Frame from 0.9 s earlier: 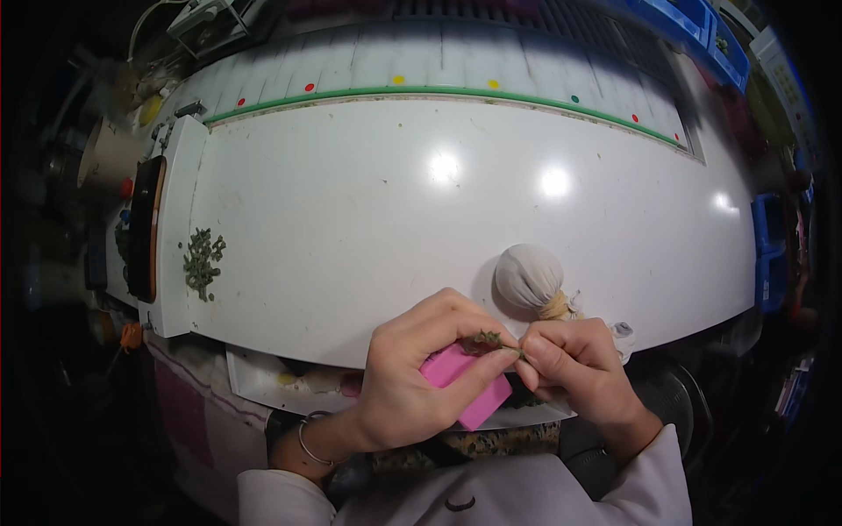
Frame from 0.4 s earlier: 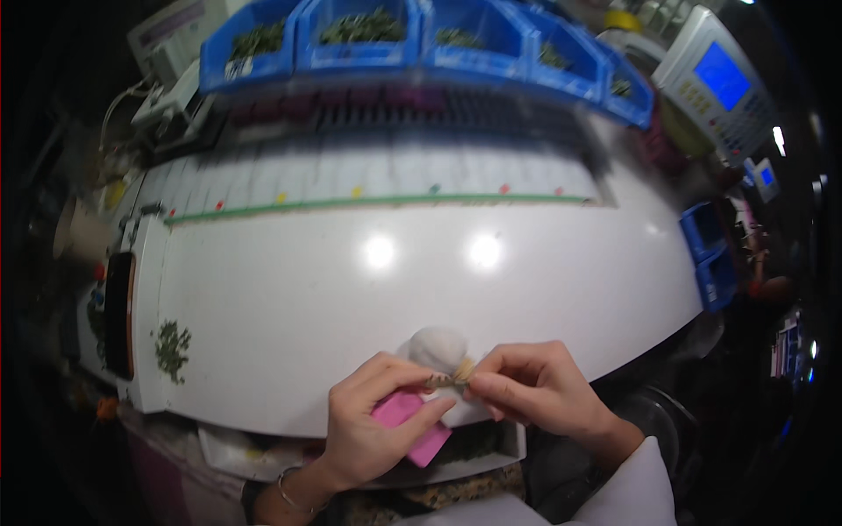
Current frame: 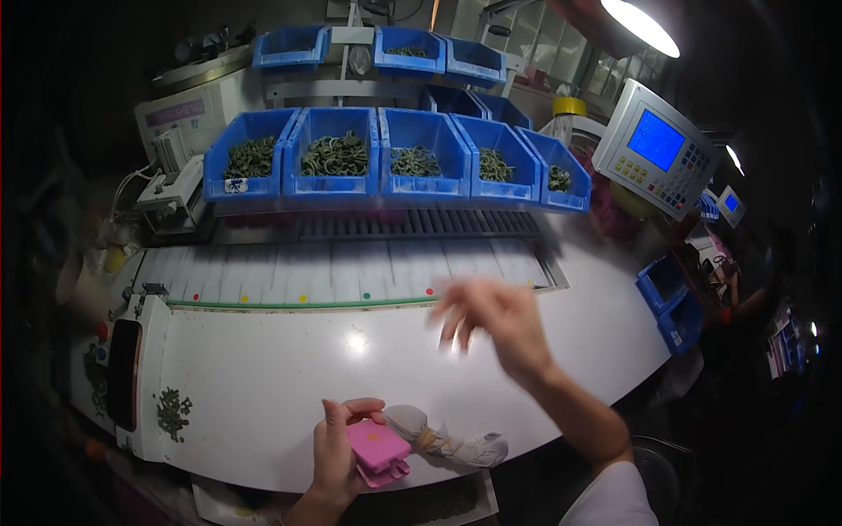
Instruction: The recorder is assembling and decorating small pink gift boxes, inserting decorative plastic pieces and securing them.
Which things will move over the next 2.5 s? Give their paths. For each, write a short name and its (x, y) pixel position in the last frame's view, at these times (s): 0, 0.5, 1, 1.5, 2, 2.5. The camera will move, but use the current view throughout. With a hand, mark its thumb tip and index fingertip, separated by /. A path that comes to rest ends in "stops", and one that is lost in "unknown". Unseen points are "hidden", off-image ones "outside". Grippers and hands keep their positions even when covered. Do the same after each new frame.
small pink hinged box: (378, 450) (378, 438) (371, 445) (373, 436) (357, 430) (371, 449)
white tied cloth pouch: (409, 423) (423, 407) (372, 419) (370, 406) (373, 443) (397, 408)
left hand: (324, 399)/(382, 404) (343, 395)/(399, 415) (328, 398)/(379, 412) (322, 388)/(381, 402) (329, 399)/(368, 412) (314, 424)/(374, 417)
right hand: (483, 287)/(457, 289) (471, 442)/(433, 403) (415, 452)/(377, 428) (409, 448)/(370, 418) (440, 482)/(373, 456) (407, 472)/(387, 447)

